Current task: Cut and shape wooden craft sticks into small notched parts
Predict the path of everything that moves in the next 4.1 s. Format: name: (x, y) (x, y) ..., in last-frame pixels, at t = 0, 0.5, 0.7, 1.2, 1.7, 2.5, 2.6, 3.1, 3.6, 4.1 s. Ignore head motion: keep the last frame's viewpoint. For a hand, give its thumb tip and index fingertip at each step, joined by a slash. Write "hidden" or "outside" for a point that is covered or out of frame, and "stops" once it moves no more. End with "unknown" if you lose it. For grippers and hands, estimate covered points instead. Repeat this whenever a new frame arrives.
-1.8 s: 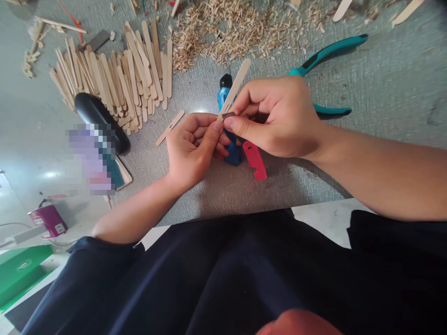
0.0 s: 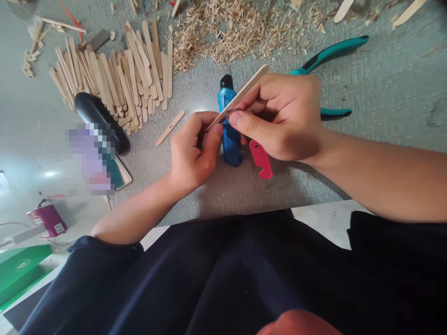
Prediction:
wooden craft stick with a narrow slot: (236, 100) (237, 102) (234, 106) (231, 100) (232, 102) (230, 110) (229, 110) (231, 106) (231, 104) (232, 103)
pink-handled folding blade: (255, 146) (254, 146) (254, 146) (250, 151) (248, 150) (250, 155) (251, 157) (250, 152) (251, 150) (251, 148)
left hand: (224, 124)/(225, 127) (215, 124)/(219, 111) (214, 129)/(213, 108) (217, 117)/(214, 118) (221, 122)/(217, 125) (225, 126)/(218, 136) (225, 129)/(219, 137) (224, 126)/(217, 132) (227, 118)/(215, 131) (231, 120)/(214, 132)
right hand: (214, 126)/(238, 125) (213, 126)/(235, 125) (214, 125)/(239, 126) (208, 128)/(237, 127) (214, 127)/(235, 125) (207, 136)/(235, 132) (207, 136)/(234, 133) (207, 131)/(236, 129) stops

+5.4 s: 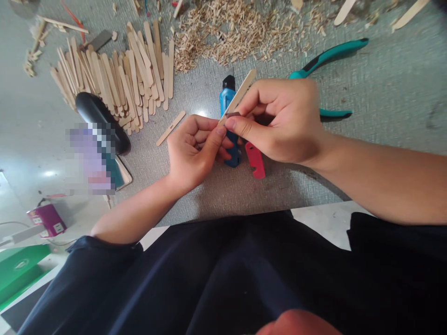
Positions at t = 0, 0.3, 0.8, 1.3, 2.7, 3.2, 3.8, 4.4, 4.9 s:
wooden craft stick with a narrow slot: (234, 103) (236, 106) (234, 104) (239, 116) (222, 123) (223, 138) (220, 125) (223, 122) (228, 112)
pink-handled folding blade: (250, 147) (250, 150) (249, 147) (274, 149) (269, 113) (273, 128) (264, 122) (270, 104) (246, 106)
left hand: (234, 121)/(221, 130) (235, 124)/(223, 133) (230, 125)/(222, 135) (232, 137)/(218, 132) (220, 125)/(223, 132) (221, 135)/(220, 146) (213, 126)/(215, 136) (215, 123)/(215, 127) (212, 121)/(215, 136)
right hand: (210, 127)/(240, 129) (212, 132)/(238, 135) (215, 126)/(242, 125) (235, 101)/(253, 104) (219, 130)/(233, 125) (223, 141)/(232, 143) (214, 137)/(231, 133) (219, 106)/(239, 116) (228, 108)/(253, 119)

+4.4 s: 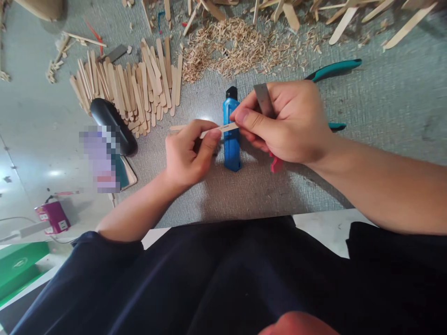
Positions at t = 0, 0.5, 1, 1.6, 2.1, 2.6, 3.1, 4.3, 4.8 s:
wooden craft stick with a narrow slot: (226, 128) (230, 120) (231, 122) (230, 125) (228, 132) (227, 127) (228, 129) (231, 117) (230, 119)
pink-handled folding blade: (268, 114) (248, 114) (233, 127) (234, 128) (279, 180) (273, 178) (234, 131) (263, 172) (264, 174)
left hand: (218, 130)/(218, 133) (215, 127)/(218, 141) (218, 130)/(219, 141) (220, 130)/(219, 145) (222, 135)/(217, 145) (218, 129)/(215, 142) (219, 133)/(217, 146) (220, 129)/(224, 142) (222, 134)/(220, 144)
right hand: (222, 114)/(241, 123) (231, 116)/(254, 127) (235, 131)/(238, 142) (235, 132)/(238, 143) (228, 142)/(251, 154) (225, 132)/(242, 147) (234, 134)/(243, 155) (229, 122)/(233, 143) (231, 124)/(239, 144)

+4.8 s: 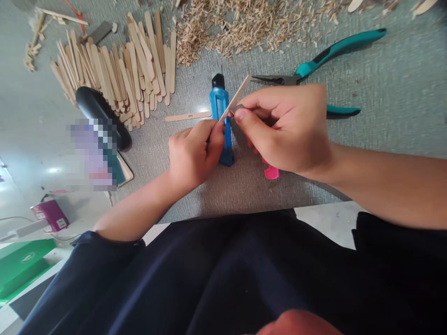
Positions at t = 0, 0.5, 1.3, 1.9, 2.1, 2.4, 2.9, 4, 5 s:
pink-handled folding blade: (268, 167) (267, 165) (268, 157) (270, 158) (270, 158) (271, 157) (275, 160) (271, 161) (288, 156)
left hand: (222, 123)/(219, 136) (227, 129)/(220, 145) (226, 125)/(224, 139) (227, 126)/(221, 142) (227, 126)/(223, 140) (226, 126)/(219, 143) (228, 122)/(226, 136) stops
right hand: (232, 113)/(241, 134) (225, 115)/(254, 145) (224, 116)/(250, 143) (213, 117)/(248, 145) (215, 118)/(247, 145) (217, 119)/(247, 144) (225, 116)/(244, 139) (225, 114)/(239, 135) (233, 115)/(237, 136)

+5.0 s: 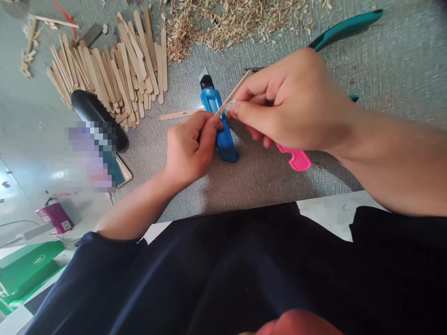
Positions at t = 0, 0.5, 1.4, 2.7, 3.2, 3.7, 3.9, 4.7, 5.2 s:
wooden craft stick with a narrow slot: (228, 100) (225, 97) (215, 90) (264, 148) (195, 160) (198, 156) (198, 156) (192, 159) (193, 158)
pink-handled folding blade: (284, 149) (282, 146) (276, 139) (230, 89) (238, 98) (248, 109) stops
blue utility knife: (218, 119) (218, 119) (218, 119) (218, 119) (273, 56) (246, 167) (236, 179) (238, 193) (234, 197)
left hand: (218, 115)/(221, 133) (219, 112)/(217, 134) (215, 109)/(217, 129) (228, 166)/(236, 157) (183, 167)/(181, 171) (215, 218)/(196, 176) (212, 215)/(197, 177) (190, 195)/(195, 177) (189, 195)/(197, 178)
right hand: (226, 111)/(230, 132) (218, 112)/(235, 124) (225, 95)/(242, 113) (204, 146)/(197, 138) (244, 89)/(252, 53) (218, 171)/(213, 158) (213, 181)/(204, 175) (211, 182)/(208, 184) (201, 198)/(203, 188)

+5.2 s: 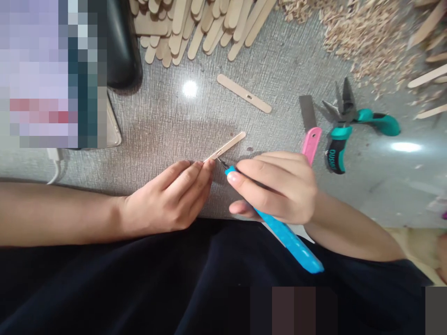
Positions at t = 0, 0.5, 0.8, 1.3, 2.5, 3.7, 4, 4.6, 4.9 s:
blue utility knife: (270, 219) (275, 216) (282, 223) (273, 218) (272, 226) (268, 212) (261, 201) (273, 208) (297, 203)
right hand: (226, 207)/(226, 193) (231, 188)/(226, 187) (244, 202)/(244, 200) (238, 200)/(235, 195) (235, 187)/(232, 196) (233, 191)/(233, 184) (234, 184)/(232, 177) (231, 190)/(235, 188) (244, 196)/(242, 181)

